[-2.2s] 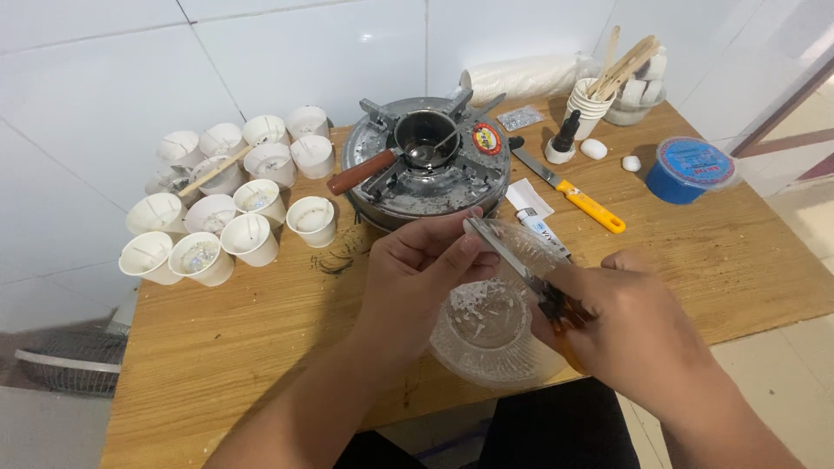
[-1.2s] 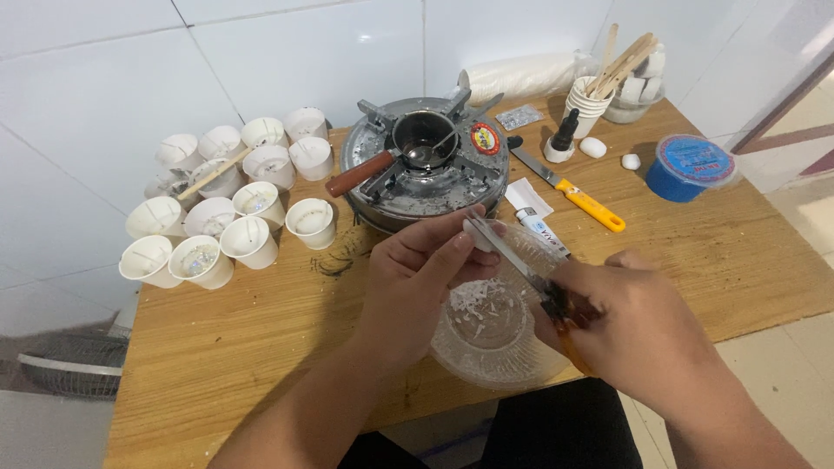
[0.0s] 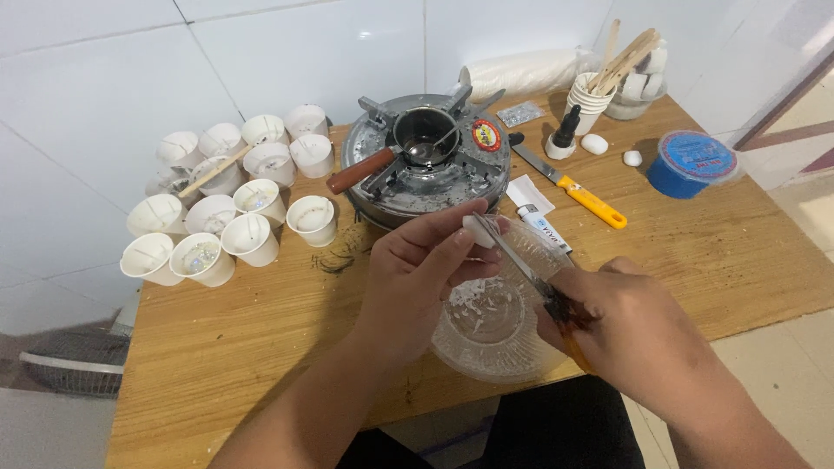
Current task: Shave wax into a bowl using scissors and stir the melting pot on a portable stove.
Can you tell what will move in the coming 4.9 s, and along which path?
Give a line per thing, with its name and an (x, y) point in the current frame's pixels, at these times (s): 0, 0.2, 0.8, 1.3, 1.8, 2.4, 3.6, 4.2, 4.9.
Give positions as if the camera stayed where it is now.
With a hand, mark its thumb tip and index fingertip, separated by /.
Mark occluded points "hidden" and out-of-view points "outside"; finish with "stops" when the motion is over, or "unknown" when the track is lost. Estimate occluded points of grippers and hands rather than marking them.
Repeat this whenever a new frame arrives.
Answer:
small white wax piece: (478, 232) (477, 230) (479, 229) (475, 233) (478, 234) (479, 235) (476, 230) (469, 228) (460, 225)
right hand: (540, 319)/(555, 301) (544, 324)/(575, 322) (538, 317)/(570, 317) (543, 313)/(566, 308) (547, 314)/(572, 314) (545, 320)/(561, 306) (554, 315)/(569, 300) (549, 317)/(567, 314) (540, 316)/(562, 311)

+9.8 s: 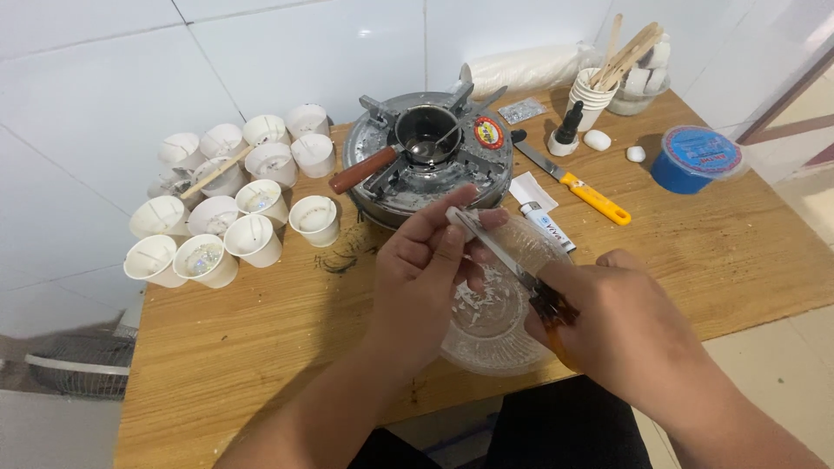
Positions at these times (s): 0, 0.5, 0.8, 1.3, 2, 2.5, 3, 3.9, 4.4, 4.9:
left hand: (460, 227)/(472, 191) (465, 230)/(477, 194) (461, 227)/(476, 191) (460, 228)/(473, 193) (466, 232)/(481, 195) (469, 234)/(479, 191) (463, 224)/(470, 192) (462, 224)/(478, 200) (467, 228)/(485, 202) (469, 227)/(484, 204)
right hand: (540, 318)/(554, 303) (539, 317)/(561, 311) (543, 314)/(564, 309) (537, 318)/(562, 308) (540, 316)/(561, 308) (544, 322)/(549, 302) (537, 311)/(572, 315) (529, 310)/(541, 286) (527, 311)/(557, 305) (535, 306)/(564, 306)

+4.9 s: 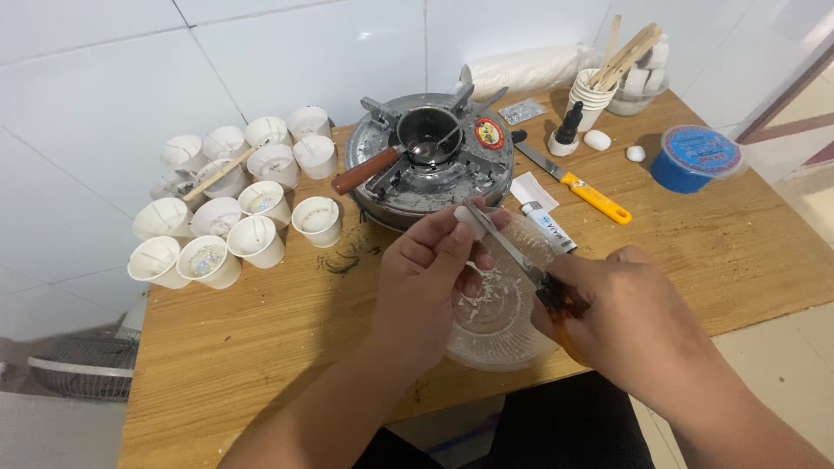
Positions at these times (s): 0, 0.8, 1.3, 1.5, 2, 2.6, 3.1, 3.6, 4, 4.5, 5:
orange-handled scissors: (542, 283) (580, 298) (552, 321) (565, 288) (546, 320) (562, 303) (568, 316) (545, 344) (544, 331) (560, 293) (591, 312)
small white wax piece: (469, 223) (468, 297) (434, 290) (429, 297) (407, 293) (533, 393) (538, 398) (532, 396) (501, 383) (443, 343) (471, 371)
left hand: (471, 227)/(485, 203) (457, 305)/(476, 294) (429, 296)/(439, 276) (424, 302)/(437, 284) (402, 298)/(406, 280) (533, 398)/(540, 389) (536, 402)/(555, 400) (517, 399)/(553, 404) (506, 383)/(514, 380) (442, 345)/(452, 339) (487, 350)/(492, 368)
right hand: (537, 305)/(565, 305) (578, 319)/(605, 317) (555, 347)/(577, 334) (569, 306)/(585, 293) (556, 343)/(573, 333) (568, 326)/(583, 321) (573, 341)/(588, 336) (563, 362)/(571, 358) (545, 351)/(566, 340) (559, 322)/(573, 315) (582, 336)/(619, 342)

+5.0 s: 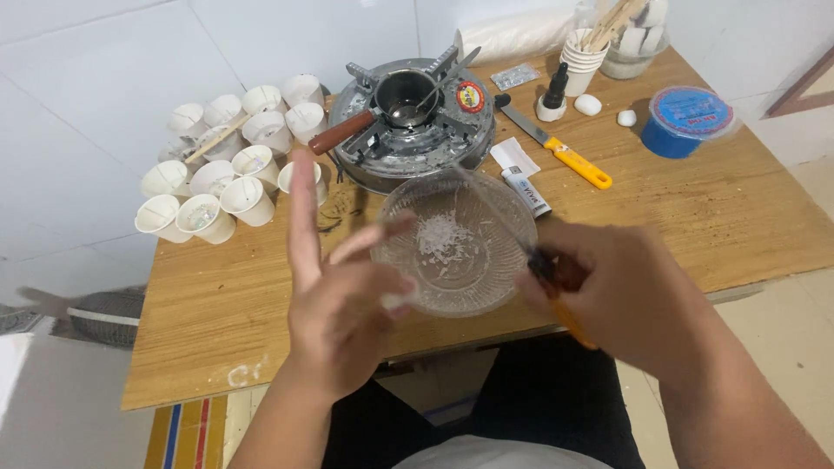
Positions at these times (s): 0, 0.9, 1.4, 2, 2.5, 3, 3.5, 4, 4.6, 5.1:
orange-handled scissors: (536, 261) (527, 255) (493, 299) (511, 258) (499, 290) (504, 278) (549, 242) (519, 291) (534, 269) (517, 310)
small white wax piece: (397, 298) (437, 326) (337, 278) (315, 261) (299, 248) (304, 254) (423, 350) hidden hidden hidden
left hand: (418, 283)/(413, 294) (442, 314)/(450, 330) (323, 289)/(342, 272) (301, 265)/(325, 256) (291, 252)/(303, 245) (299, 254)/(313, 253) (447, 335)/(375, 188) (445, 322)/(446, 339) (430, 327)/(446, 333) (430, 328)/(437, 328)
right hand: (527, 282)/(559, 288) (521, 274)/(545, 272) (497, 329)/(504, 314) (508, 276)/(531, 271) (503, 312)/(520, 311) (504, 300)/(518, 294) (540, 260)/(574, 271) (523, 313)/(544, 310) (534, 296)/(556, 294) (523, 342)/(543, 329)

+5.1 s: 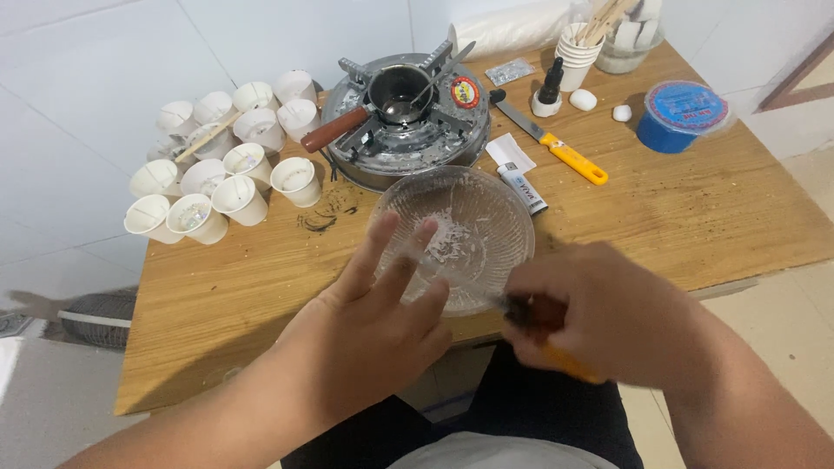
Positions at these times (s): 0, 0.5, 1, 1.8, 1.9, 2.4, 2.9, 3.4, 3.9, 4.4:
orange-handled scissors: (512, 306) (521, 299) (523, 303) (527, 254) (524, 254) (525, 264) (561, 252) (539, 258) (528, 274) (523, 290)
left hand: (424, 326)/(432, 326) (425, 322)/(435, 318) (433, 313)/(434, 323) (427, 308)/(429, 320) (432, 313)/(428, 332) (452, 317)/(449, 304) (422, 309)/(427, 308) (430, 312)/(440, 300) (425, 304)/(430, 310) (417, 296)/(405, 295)
right hand: (518, 338)/(538, 325) (527, 324)/(528, 311) (534, 334)/(552, 322) (541, 269)/(554, 269) (550, 275)/(553, 254) (560, 294)/(542, 254) (569, 274)/(569, 308) (616, 213)/(534, 319) (556, 329)/(514, 322) (553, 308)/(500, 337)

